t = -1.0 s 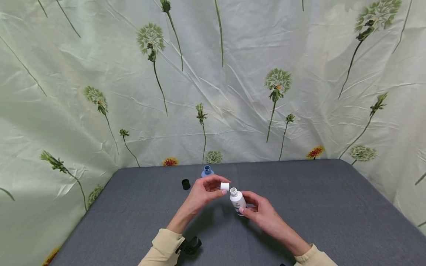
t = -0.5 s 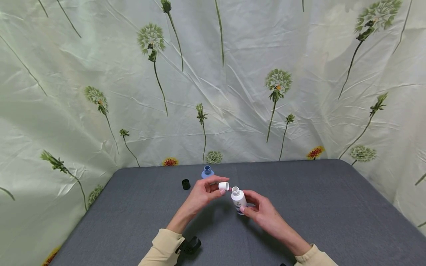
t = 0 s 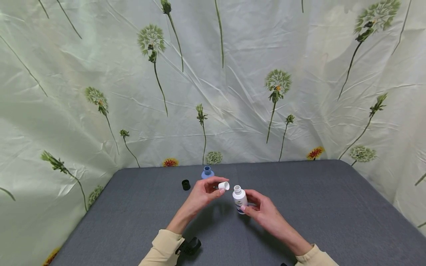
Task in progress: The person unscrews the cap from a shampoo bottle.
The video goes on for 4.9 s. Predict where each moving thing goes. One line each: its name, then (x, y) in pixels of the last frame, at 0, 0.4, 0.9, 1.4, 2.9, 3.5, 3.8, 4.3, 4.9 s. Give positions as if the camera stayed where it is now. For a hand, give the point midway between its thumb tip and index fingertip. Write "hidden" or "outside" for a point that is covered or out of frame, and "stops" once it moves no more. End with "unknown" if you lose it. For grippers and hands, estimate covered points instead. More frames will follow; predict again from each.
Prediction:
white shampoo bottle: (240, 200) (241, 200) (242, 199) (244, 199) (252, 193) (264, 186) (270, 183) (273, 182) (276, 181)
white bottle cap: (224, 186) (225, 187) (226, 189) (225, 190) (235, 193) (239, 189) (242, 189) (247, 186) (251, 185)
left hand: (226, 188) (226, 189) (227, 190) (226, 193) (236, 196) (239, 192) (242, 192) (246, 189) (250, 188)
right hand: (237, 200) (237, 200) (239, 199) (241, 200) (250, 194) (263, 187) (269, 185) (272, 182) (275, 181)

